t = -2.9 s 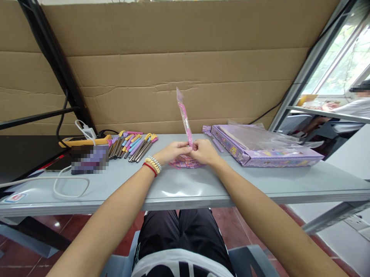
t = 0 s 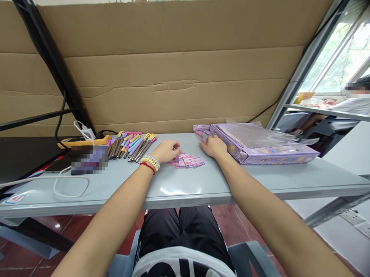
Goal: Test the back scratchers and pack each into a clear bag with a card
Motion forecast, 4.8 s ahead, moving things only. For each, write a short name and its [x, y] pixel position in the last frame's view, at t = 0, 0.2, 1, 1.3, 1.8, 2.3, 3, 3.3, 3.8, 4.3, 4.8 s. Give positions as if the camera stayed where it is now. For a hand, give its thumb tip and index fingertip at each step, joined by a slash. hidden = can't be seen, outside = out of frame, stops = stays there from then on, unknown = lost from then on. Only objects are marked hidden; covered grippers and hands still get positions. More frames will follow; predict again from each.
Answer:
yellow scratcher claw with metal shaft: hidden hidden hidden hidden hidden hidden hidden hidden [144, 140] [151, 126] [197, 135]
left hand: [181, 150]/[180, 149] [181, 151]/[180, 149] [181, 157]/[179, 159] [181, 156]/[178, 159] [181, 156]/[178, 157] [170, 146]/[168, 146] [149, 142]/[143, 141] [149, 143]/[142, 143] [146, 144]/[141, 143] [149, 136]/[148, 135] [183, 143]/[186, 141]
right hand: [200, 143]/[207, 142] [202, 138]/[205, 142] [200, 141]/[201, 144] [205, 141]/[205, 142] [191, 152]/[195, 152] [187, 161]/[195, 159] [190, 150]/[196, 152] [190, 150]/[196, 152] [191, 151]/[195, 153] [190, 150]/[195, 153] [194, 131]/[196, 142]

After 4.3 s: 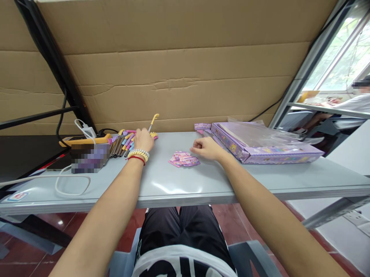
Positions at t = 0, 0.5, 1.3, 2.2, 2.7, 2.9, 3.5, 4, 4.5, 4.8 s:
yellow scratcher claw with metal shaft: [151, 125] [198, 134] [205, 134] [205, 134] [205, 134] [205, 134] [212, 130] [211, 129] [212, 130] [214, 131]
yellow scratcher handle: hidden hidden hidden hidden hidden hidden [160, 126] [167, 130] [168, 133] [171, 138]
left hand: [149, 135]/[148, 134] [184, 142]/[187, 140] [178, 138]/[175, 144] [146, 138]/[138, 138] [142, 140]/[137, 140] [140, 137]/[140, 135] [154, 127]/[152, 125] [161, 130]/[159, 128] [166, 131]/[163, 135] [173, 134]/[168, 142]
right hand: [191, 149]/[196, 152] [195, 130]/[197, 141] [195, 134]/[194, 135] [194, 134]/[195, 137] [194, 134]/[195, 137] [194, 135]/[196, 137] [203, 124]/[201, 129] [213, 118]/[202, 126] [211, 124]/[203, 128] [212, 128]/[206, 130]

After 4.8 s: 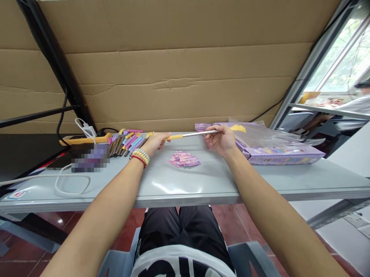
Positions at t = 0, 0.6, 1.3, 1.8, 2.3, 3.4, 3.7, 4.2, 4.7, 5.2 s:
yellow scratcher claw with metal shaft: [214, 132] [213, 131] [212, 130] [213, 129] [216, 133] [218, 133] [218, 134] [218, 134] [226, 137] [227, 137]
yellow scratcher handle: [172, 138] [170, 134] [171, 135] [169, 133] [172, 134] [173, 136] [175, 136] [181, 141] [194, 144] [203, 146]
left hand: [174, 134]/[168, 142] [164, 127]/[164, 134] [165, 128]/[166, 135] [163, 127]/[164, 134] [169, 131]/[167, 137] [173, 130]/[165, 135] [175, 133]/[170, 141] [180, 143]/[175, 150] [195, 147]/[181, 154] [204, 149]/[195, 161]
right hand: [213, 128]/[207, 130] [212, 124]/[208, 129] [212, 123]/[207, 127] [213, 123]/[208, 127] [212, 129]/[205, 129] [215, 127]/[206, 131] [214, 127]/[205, 132] [240, 116]/[236, 122] [249, 123]/[242, 133] [243, 117]/[236, 132]

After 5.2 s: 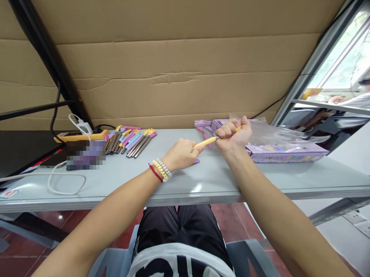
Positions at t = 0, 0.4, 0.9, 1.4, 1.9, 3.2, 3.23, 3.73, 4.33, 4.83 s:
yellow scratcher claw with metal shaft: [228, 134] [224, 130] [212, 139] [212, 142] [219, 142] [212, 137] [214, 135] [196, 125] [184, 127] [176, 127]
yellow scratcher handle: [203, 144] [207, 157] [204, 172] [203, 170] [203, 172] [206, 168] [205, 168] [179, 137] [168, 134] hidden
left hand: [204, 146]/[194, 159] [214, 165]/[198, 173] [209, 188]/[203, 186] [206, 185]/[201, 185] [205, 187]/[201, 185] [208, 181]/[208, 178] [208, 179]/[207, 177] [187, 139]/[185, 139] [174, 134]/[177, 133] [171, 131]/[169, 135]
right hand: [245, 113]/[238, 129] [230, 97]/[224, 109] [206, 105]/[211, 121] [204, 110]/[213, 124] [216, 111]/[223, 127] [209, 108]/[211, 122] [212, 107]/[212, 122] [198, 113]/[195, 117] [193, 129]/[195, 137] [251, 111]/[250, 113]

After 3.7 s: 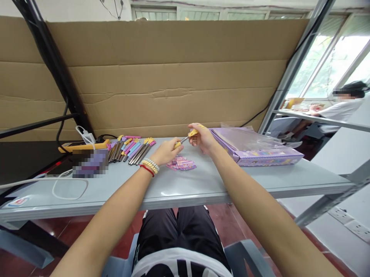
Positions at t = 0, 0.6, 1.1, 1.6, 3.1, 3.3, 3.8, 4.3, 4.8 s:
yellow scratcher claw with metal shaft: [191, 135] [181, 136] [174, 136] [174, 138] [177, 125] [180, 127] [179, 128] [181, 128] [178, 130]
yellow scratcher handle: [176, 145] [166, 143] hidden hidden [169, 155] [169, 158] [169, 157] [170, 157] [183, 159]
long clear plastic bag: hidden hidden hidden hidden [180, 104] [173, 107] [172, 107] [175, 108] [168, 124]
left hand: [183, 147]/[182, 147] [172, 142]/[174, 142] [169, 140]/[167, 144] [170, 141]/[168, 147] [175, 136]/[176, 144] [179, 138]/[177, 145] [181, 137]/[178, 144] [179, 136]/[177, 143] [176, 134]/[173, 142]
right hand: [191, 125]/[190, 128] [188, 138]/[191, 145] [237, 122]/[236, 123] [258, 137]/[264, 134] [174, 139]/[178, 138] [174, 141]/[174, 139] [172, 133]/[175, 139] [176, 129]/[176, 138] [175, 129]/[176, 138]

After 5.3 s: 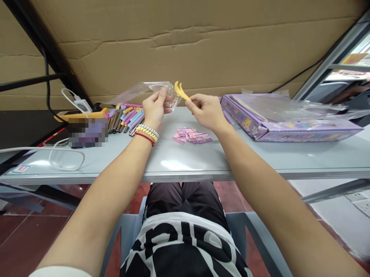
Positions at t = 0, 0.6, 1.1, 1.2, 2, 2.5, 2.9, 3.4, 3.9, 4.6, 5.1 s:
yellow scratcher claw with metal shaft: [184, 95] [182, 101] [182, 102] [182, 102] [181, 109] [187, 97] [184, 100] [182, 102] [183, 100] [179, 105] [177, 104]
long clear plastic bag: [145, 92] [154, 101] [157, 102] [156, 101] [170, 99] [167, 100] [165, 97] [168, 97] [164, 98] [142, 96] [152, 97]
left hand: [167, 85]/[169, 91] [183, 104]/[179, 98] [180, 97]/[177, 101] [179, 95]/[176, 100] [167, 88]/[169, 97] [166, 88]/[168, 97] [162, 86]/[166, 95] [171, 89]/[175, 97] [183, 93]/[185, 104] [193, 110]/[189, 115] [186, 99]/[182, 105]
right hand: [184, 100]/[187, 106] [183, 109]/[186, 113] [184, 111]/[189, 117] [182, 111]/[189, 117] [181, 109]/[193, 122] [189, 102]/[192, 115] [190, 101]/[195, 114] [187, 103]/[192, 115] [187, 103]/[191, 95] [184, 118]/[180, 97] [185, 120]/[181, 100]

